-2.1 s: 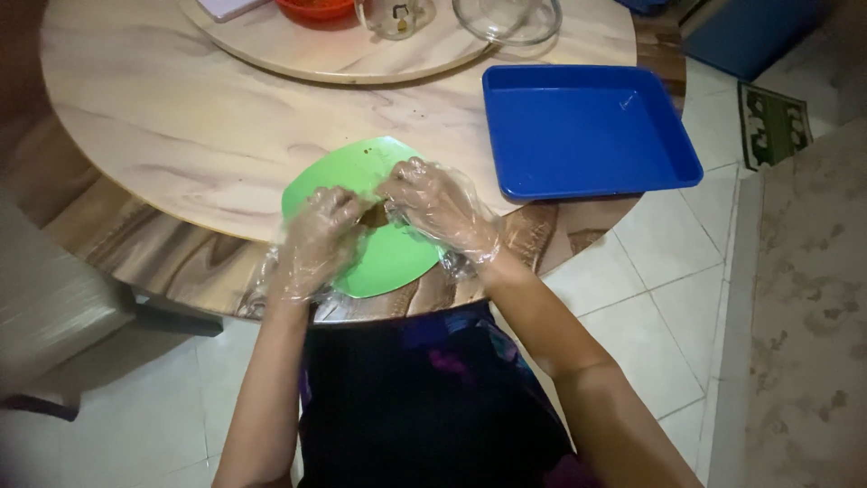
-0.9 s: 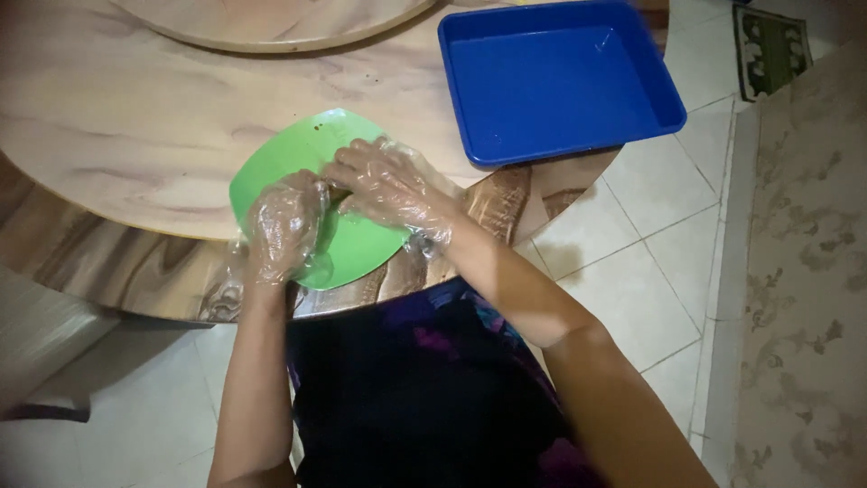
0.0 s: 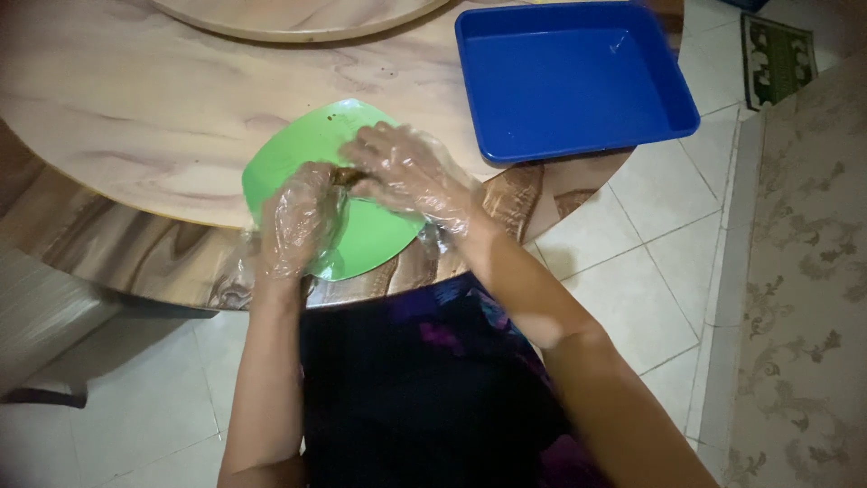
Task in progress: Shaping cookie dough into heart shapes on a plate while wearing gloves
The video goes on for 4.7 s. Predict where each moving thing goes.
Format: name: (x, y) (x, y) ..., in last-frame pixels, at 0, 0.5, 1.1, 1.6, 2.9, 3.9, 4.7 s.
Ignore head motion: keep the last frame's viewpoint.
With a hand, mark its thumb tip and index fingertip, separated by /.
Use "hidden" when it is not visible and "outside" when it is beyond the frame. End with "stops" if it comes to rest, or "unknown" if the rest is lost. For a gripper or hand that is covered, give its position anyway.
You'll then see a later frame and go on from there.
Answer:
brown cookie dough lump: (347, 178) (325, 176) (344, 182) (344, 182) (346, 167) (330, 163) (339, 165)
left hand: (337, 191)/(340, 176) (336, 194)/(312, 179) (348, 206)/(343, 187) (346, 201)/(347, 188) (346, 202)/(335, 159) (362, 207)/(351, 191) (344, 196)/(334, 167)
right hand: (357, 187)/(351, 156) (344, 183)/(348, 182) (347, 188)/(331, 159) (355, 191)/(335, 168) (343, 164)/(331, 119) (338, 192)/(311, 151) (333, 175)/(323, 136)

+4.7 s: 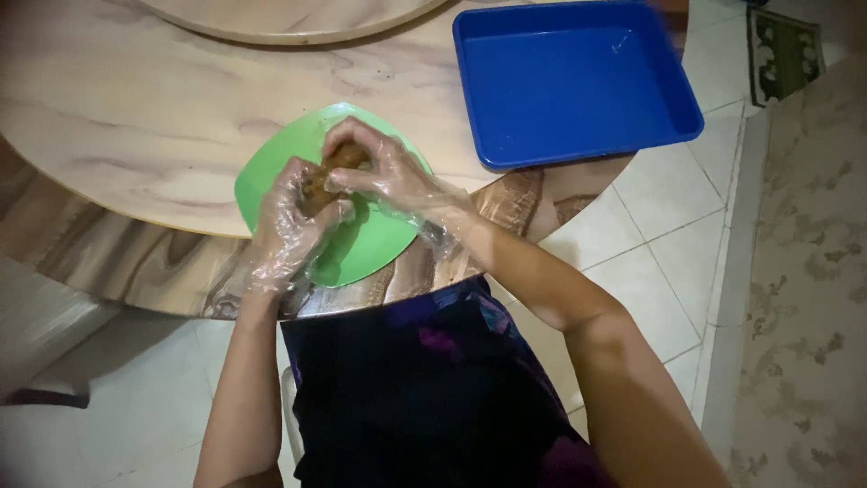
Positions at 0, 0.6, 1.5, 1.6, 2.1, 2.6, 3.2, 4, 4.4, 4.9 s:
brown cookie dough lump: (332, 176) (347, 177) (330, 207) (334, 205) (350, 198) (341, 194) (348, 191) (351, 193) (361, 187) (351, 152)
brown cookie dough log: hidden hidden hidden hidden hidden hidden hidden (273, 221) (273, 221) (297, 190)
left hand: (338, 206)/(327, 177) (322, 198)/(323, 197) (331, 216)/(321, 207) (328, 215)/(320, 210) (340, 208)/(339, 210) (338, 210)/(338, 192) (324, 205)/(311, 186) (529, 380)/(519, 288) (572, 334)/(525, 288) (312, 202)/(274, 168)
right hand: (326, 186)/(315, 147) (340, 195)/(328, 178) (333, 210)/(344, 198) (336, 205)/(346, 202) (333, 216)/(343, 206) (342, 202)/(334, 205) (345, 194)/(343, 189) (318, 164)/(316, 167) (326, 175)/(320, 163) (342, 131)/(316, 119)

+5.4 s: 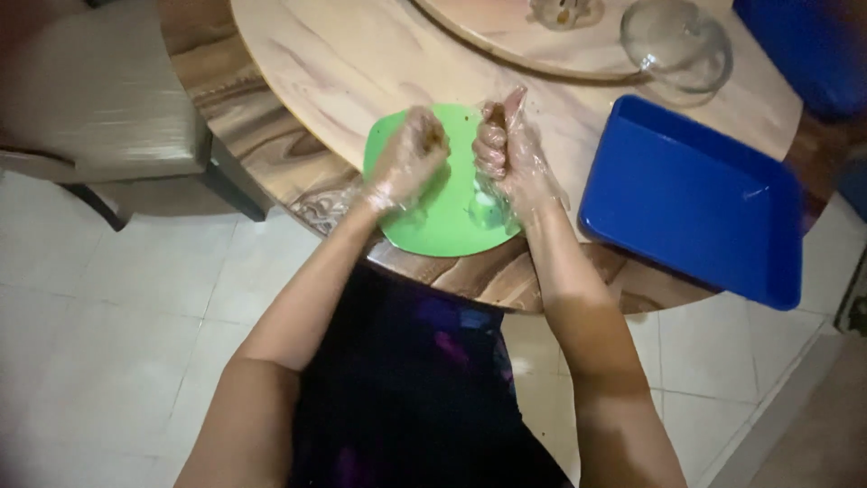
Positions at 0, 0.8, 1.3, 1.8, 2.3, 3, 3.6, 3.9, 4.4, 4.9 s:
brown cookie dough lump: (497, 125) (465, 150) (423, 145) (440, 147) (472, 154) (501, 144) (479, 133) (485, 137) (496, 147) (474, 118)
brown cookie dough log: (432, 137) (416, 156) (390, 99) hidden hidden hidden hidden hidden hidden hidden
left hand: (443, 151)/(443, 131) (417, 104)/(422, 108) (406, 93)/(406, 65) (404, 91)/(440, 92) (452, 136)/(444, 108) (442, 175)/(444, 150) (440, 138)/(442, 138) (447, 124)/(437, 149) (454, 133)/(432, 165) (492, 141)/(499, 92)
right hand: (522, 89)/(485, 113) (470, 117)/(443, 121) (419, 165)/(426, 122) (413, 170)/(421, 115) (472, 105)/(462, 116) (519, 94)/(496, 116) (495, 98)/(479, 93) (498, 101)/(474, 107) (508, 97)/(487, 118) (473, 99)/(479, 89)

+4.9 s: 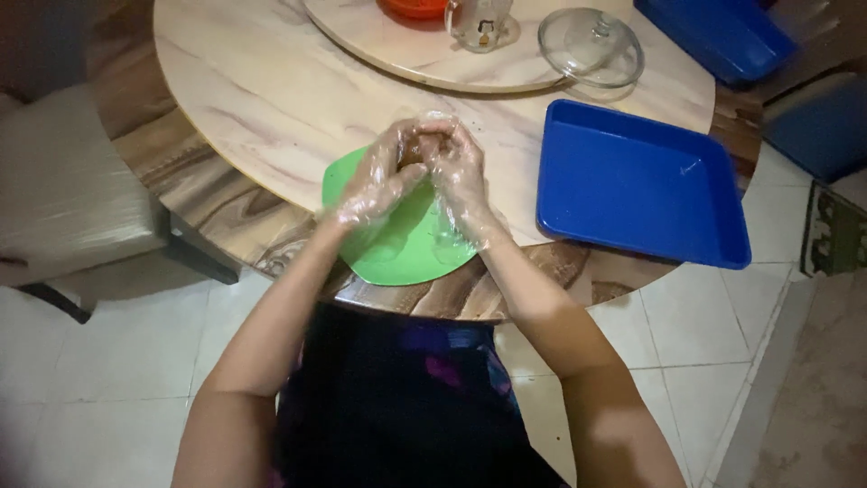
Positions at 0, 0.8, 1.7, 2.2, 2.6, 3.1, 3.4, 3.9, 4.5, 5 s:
brown cookie dough lump: (417, 149) (403, 143) (395, 143) (393, 139) (398, 146) (402, 149) (370, 109) (389, 129) (401, 145) (399, 150)
small brown dough piece: hidden hidden hidden hidden hidden hidden (443, 122) (426, 159) hidden hidden
left hand: (438, 167)/(435, 122) (415, 157)/(416, 125) (415, 161)/(410, 116) (397, 135)/(394, 129) (407, 154)/(399, 141) (400, 154)/(400, 149) (367, 114)/(371, 98) (386, 127)/(389, 116) (406, 149)/(398, 144) (403, 161)/(401, 154)
right hand: (413, 132)/(417, 123) (412, 146)/(416, 126) (412, 141)/(418, 128) (394, 153)/(402, 116) (404, 154)/(400, 132) (397, 153)/(411, 144) (435, 127)/(434, 102) (434, 148)/(430, 152) (409, 150)/(405, 131) (408, 159)/(404, 150)

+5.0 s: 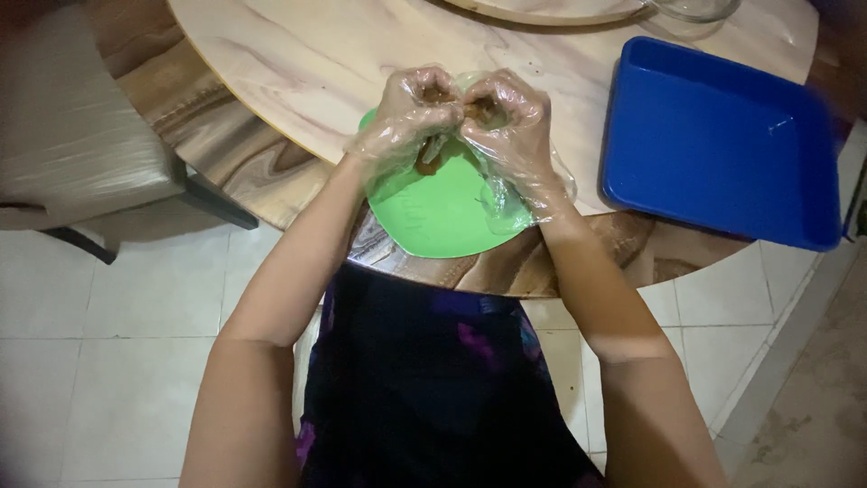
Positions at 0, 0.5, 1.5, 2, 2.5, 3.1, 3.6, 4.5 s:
brown cookie dough lump: (455, 103) (425, 72) (472, 100) (468, 112) (424, 52) (427, 56) (452, 90) (396, 37)
small brown dough piece: hidden (512, 96) hidden hidden (491, 150) stops
small brown dough piece: hidden hidden hidden hidden (491, 78) (444, 117) stops
left hand: (458, 116)/(456, 107) (428, 62)/(427, 54) (468, 108)/(469, 84) (468, 124)/(463, 113) (428, 55)/(424, 36) (434, 52)/(427, 35) (462, 115)/(459, 76) (399, 50)/(401, 25)
right hand: (466, 115)/(463, 105) (492, 104)/(491, 94) (473, 114)/(478, 80) (460, 121)/(473, 106) (488, 85)/(496, 66) (460, 74)/(459, 66) (447, 97)/(459, 73) (523, 77)/(523, 63)

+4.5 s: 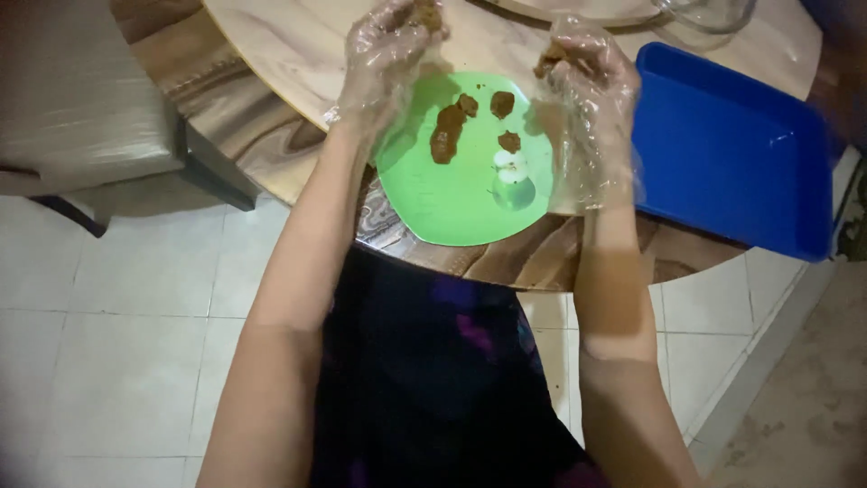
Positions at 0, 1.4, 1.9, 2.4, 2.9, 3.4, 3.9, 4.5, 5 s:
brown cookie dough lump: (427, 16) (493, 90) (553, 92) hidden hidden hidden hidden hidden hidden
brown cookie dough log: (446, 134) (446, 134) (449, 116) (444, 113) (488, 109) (485, 104) (419, 3) (462, 57) (465, 89)
small brown dough piece: (549, 61) (479, 137) stops
left hand: (429, 30)/(432, 4) (489, 100)/(485, 76) (465, 159)/(438, 118) (437, 136)/(428, 120) (480, 135)/(490, 118) (465, 120)/(467, 113) (421, 31)/outside (451, 51)/(451, 43) (474, 101)/(466, 82)
right hand: (551, 65)/(554, 51) (495, 102)/(507, 69) (536, 100)/(530, 84) (508, 167)/(507, 155) (482, 129)/(483, 101) (493, 118)/(496, 98) (480, 91)/(480, 60) (471, 73)/(503, 5) (466, 101)/(468, 80)

